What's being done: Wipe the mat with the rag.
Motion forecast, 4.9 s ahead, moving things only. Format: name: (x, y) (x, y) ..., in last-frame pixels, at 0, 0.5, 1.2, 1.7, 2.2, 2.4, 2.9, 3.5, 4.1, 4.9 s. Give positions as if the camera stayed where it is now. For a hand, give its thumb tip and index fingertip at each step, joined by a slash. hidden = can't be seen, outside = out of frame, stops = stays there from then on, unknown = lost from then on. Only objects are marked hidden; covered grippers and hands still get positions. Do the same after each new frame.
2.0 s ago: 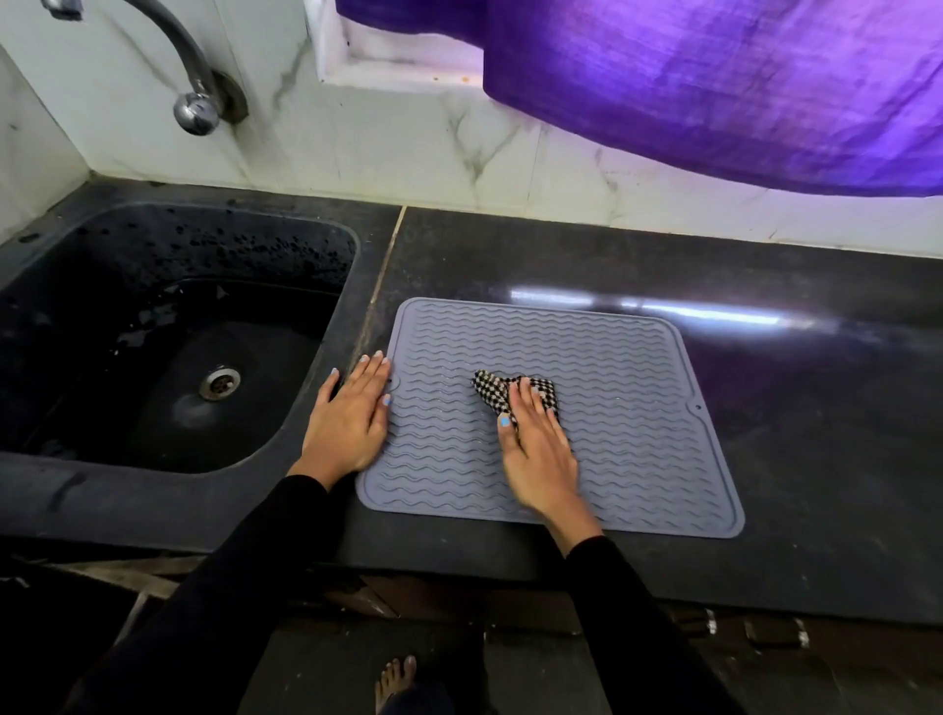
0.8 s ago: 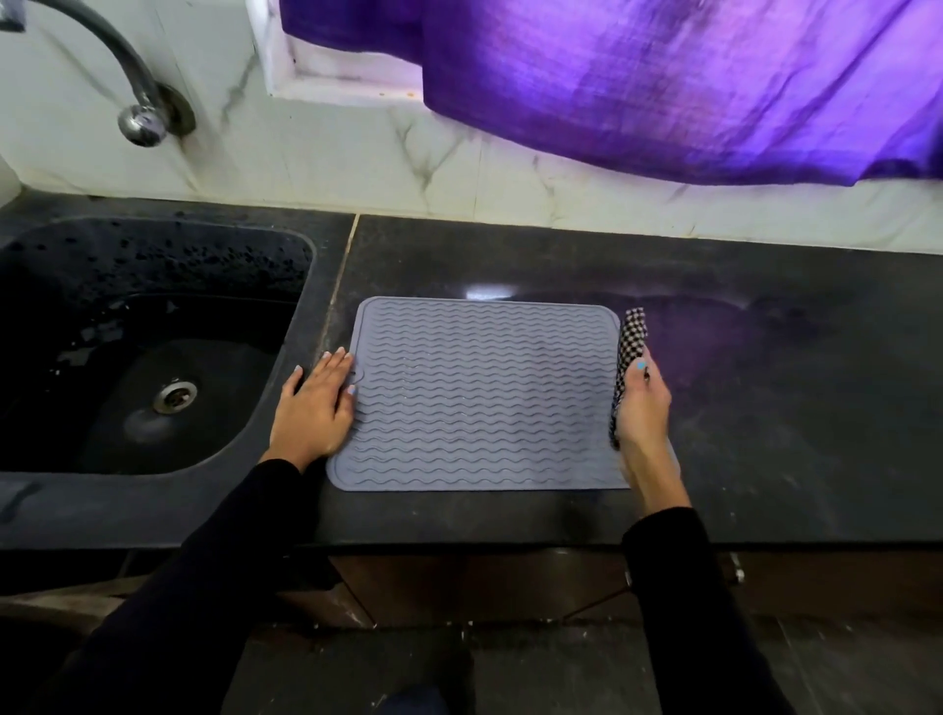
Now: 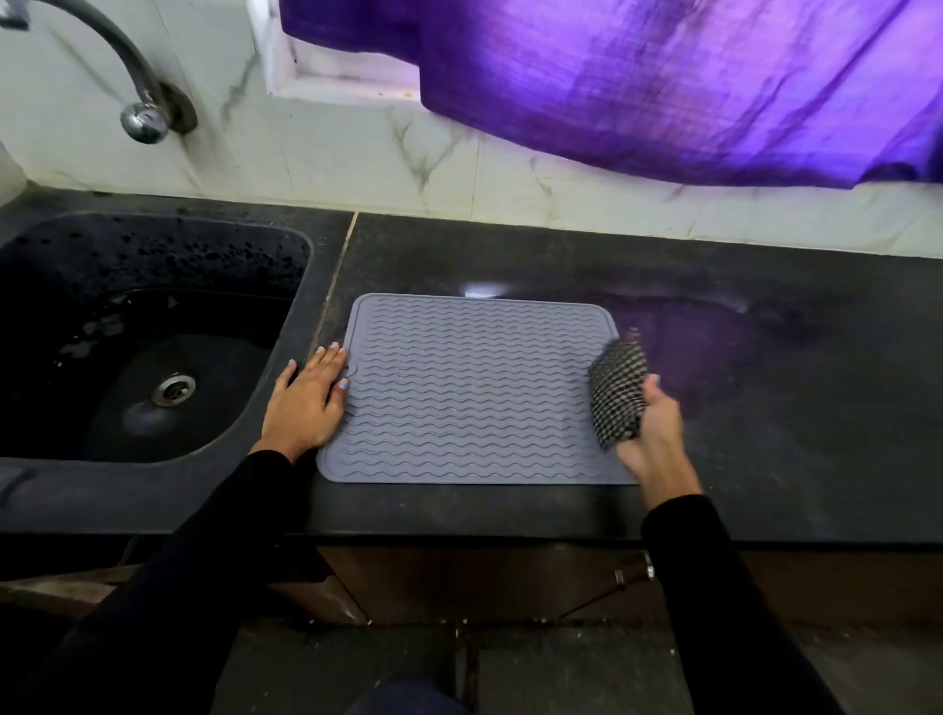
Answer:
black-and-white checkered rag: (617, 388) (599, 387) (620, 408) (650, 401) (556, 378) (556, 376) (519, 370) (540, 363) (450, 370) (446, 363)
right hand: (647, 374)/(610, 368) (579, 402)/(592, 370) (598, 429)/(617, 395) (657, 384)/(646, 368) (530, 393)/(546, 353) (531, 384)/(547, 348) (495, 384)/(512, 350) (546, 340)/(541, 329) (431, 391)/(448, 353) (423, 388)/(440, 348)

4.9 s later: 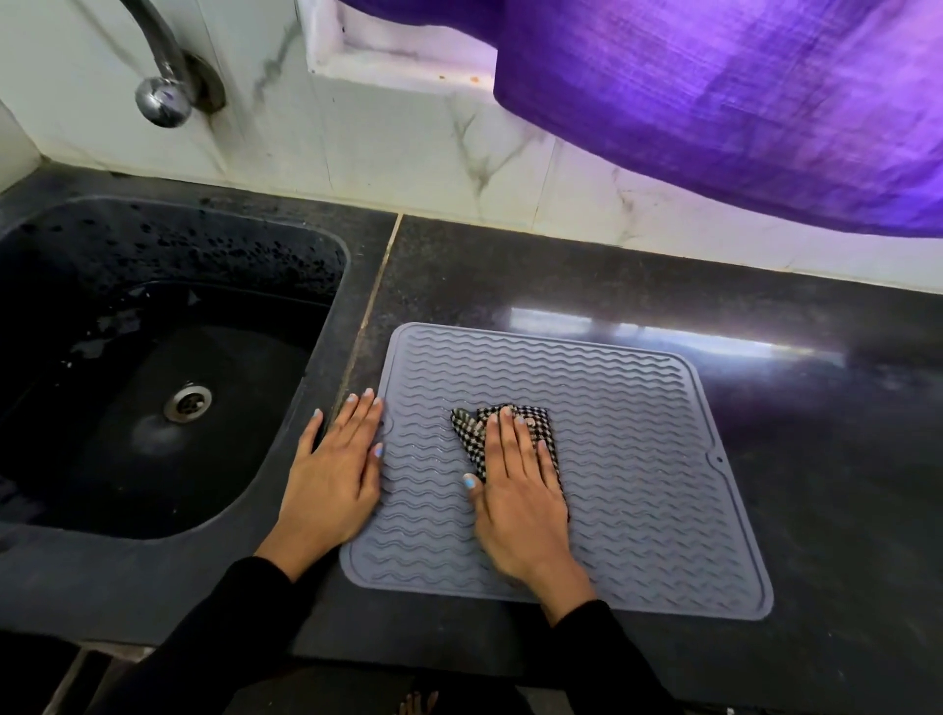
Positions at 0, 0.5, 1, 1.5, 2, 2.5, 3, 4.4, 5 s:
black-and-white checkered rag: (502, 436) (557, 415) (484, 419) (524, 402) (436, 415) (483, 371) (428, 396) (503, 339) (463, 396)
left hand: (378, 445)/(377, 398) (377, 445)/(375, 396) (379, 444)/(378, 398) (377, 444)/(367, 391) (370, 442)/(366, 401) (369, 445)/(368, 393) (366, 442)/(369, 397) (379, 413)/(378, 369) (377, 411)/(376, 369)
right hand: (474, 469)/(495, 412) (570, 407)/(554, 385) (461, 446)/(477, 394) (533, 389)/(517, 373) (408, 444)/(425, 389) (494, 357)/(486, 337) (409, 417)/(418, 371) (511, 349)/(515, 326) (445, 414)/(461, 375)

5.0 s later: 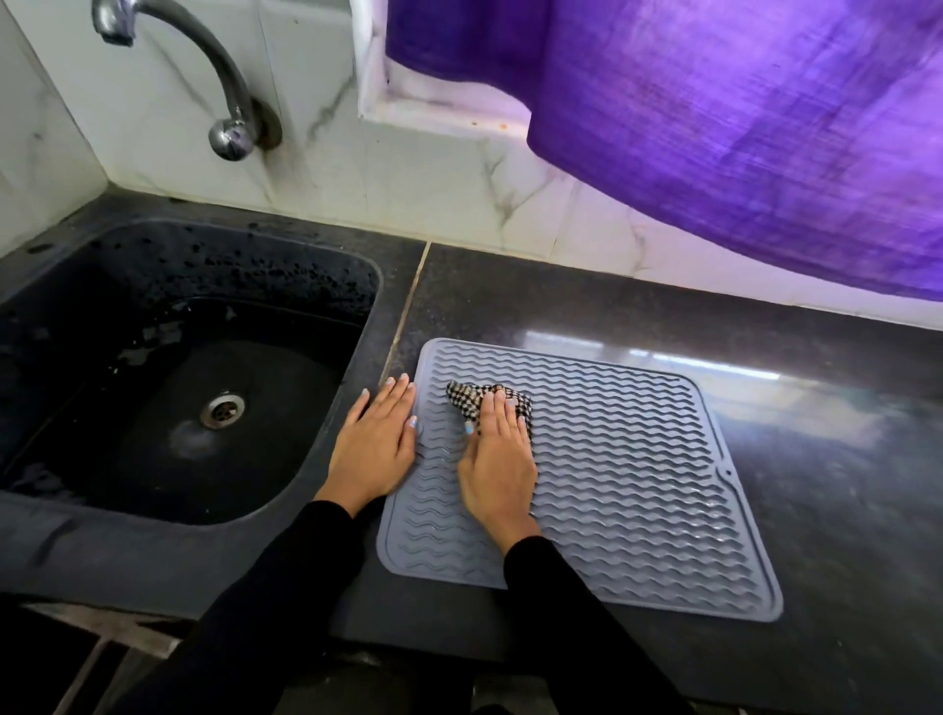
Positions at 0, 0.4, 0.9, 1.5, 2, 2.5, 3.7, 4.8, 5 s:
black-and-white checkered rag: (491, 405) (581, 370) (603, 390) (567, 379) (713, 382) (660, 426) (819, 487) (695, 519) (690, 519)
right hand: (475, 420)/(489, 387) (587, 387)/(585, 378) (621, 382)/(598, 386) (556, 392)/(571, 359) (714, 402)/(710, 396) (665, 436)/(655, 420) (840, 491)/(811, 478) (680, 571)/(680, 547) (676, 579)/(674, 542)

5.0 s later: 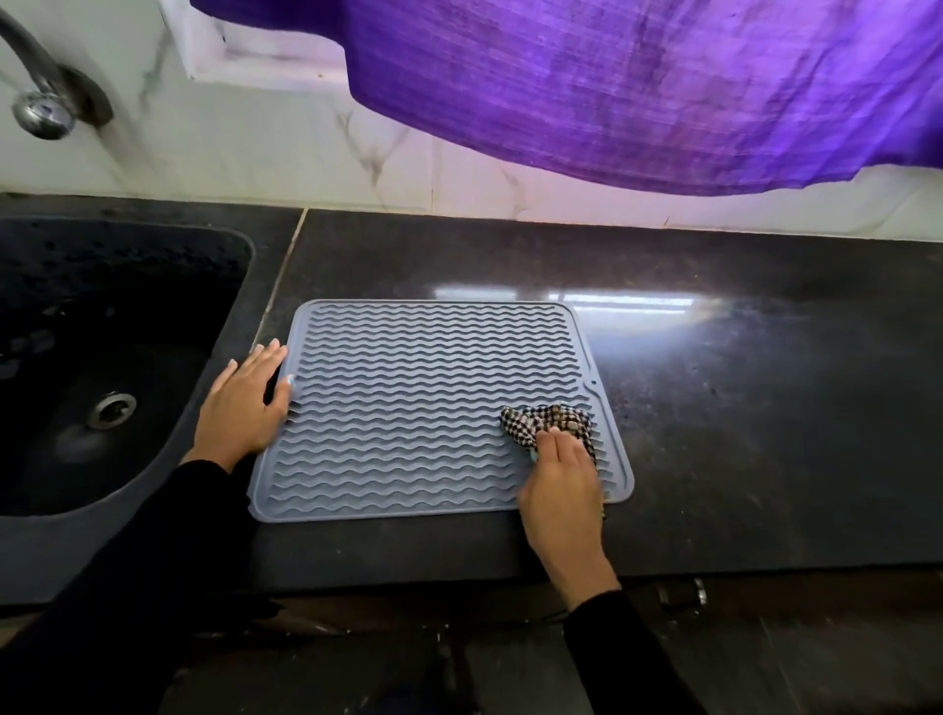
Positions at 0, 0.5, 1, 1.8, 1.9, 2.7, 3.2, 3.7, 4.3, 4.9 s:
black-and-white checkered rag: (548, 429) (556, 414) (536, 433) (559, 395) (555, 387) (543, 387) (545, 359) (561, 360) (520, 343) (476, 329)
right hand: (537, 483)/(537, 453) (576, 426)/(568, 416) (531, 460)/(530, 437) (544, 442)/(553, 421) (551, 403)/(555, 401) (553, 397)/(549, 386) (556, 375)/(551, 363) (570, 365)/(563, 352) (504, 359)/(536, 325) (477, 349)/(487, 325)

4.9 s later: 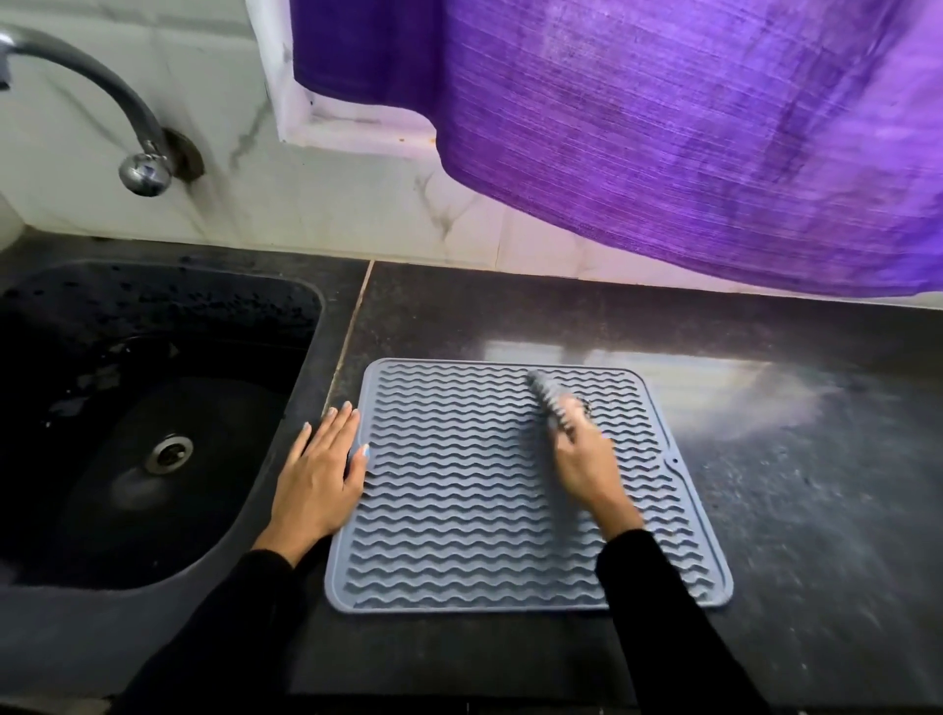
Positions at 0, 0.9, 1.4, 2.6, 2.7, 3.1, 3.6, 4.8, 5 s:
black-and-white checkered rag: (554, 401) (503, 384) (484, 403) (424, 436) (433, 427) (406, 468) (429, 439) (423, 486) (451, 480)
left hand: (361, 446)/(350, 405) (358, 424)/(355, 390) (355, 412)/(356, 376) (347, 449)/(348, 400) (342, 466)/(343, 416) stops
right hand: (556, 423)/(564, 397) (510, 403)/(506, 392) (479, 428)/(490, 386) (430, 453)/(430, 423) (438, 444)/(431, 423) (414, 492)/(397, 441) (461, 464)/(445, 428) (433, 516)/(394, 453) (460, 473)/(445, 439)

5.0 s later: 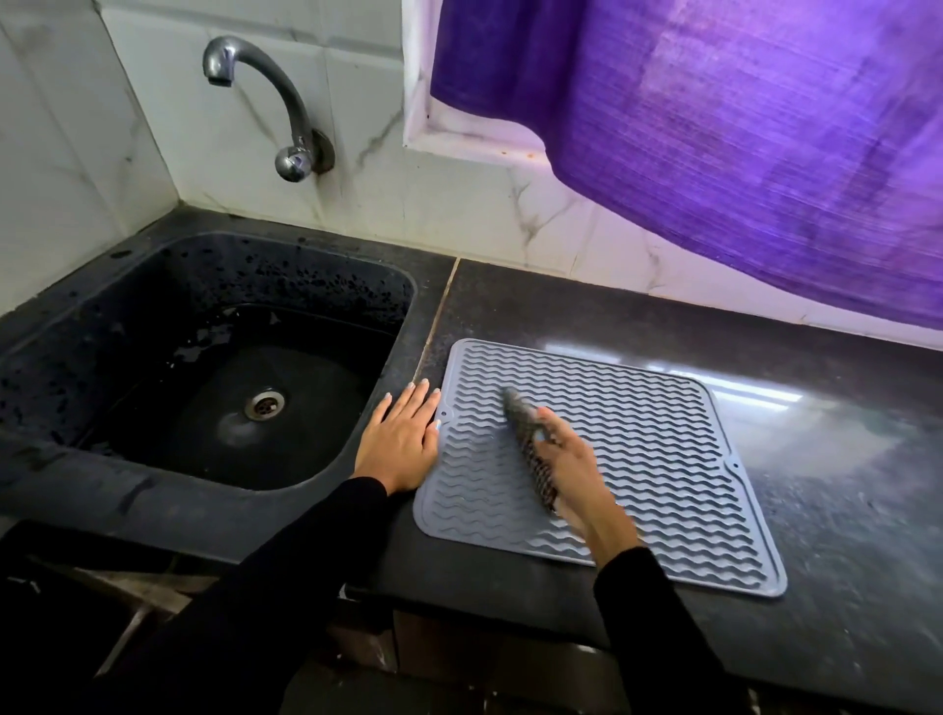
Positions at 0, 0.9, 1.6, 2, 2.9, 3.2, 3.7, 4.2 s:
black-and-white checkered rag: (529, 445) (558, 448) (566, 452) (570, 452) (654, 455) (636, 472) (715, 457) (697, 471)
right hand: (538, 439)/(526, 409) (566, 435)/(548, 435) (555, 469)/(561, 434) (565, 478)/(569, 447) (647, 480)/(661, 444) (622, 489)/(628, 451) (706, 478)/(726, 451) (716, 477)/(708, 464)

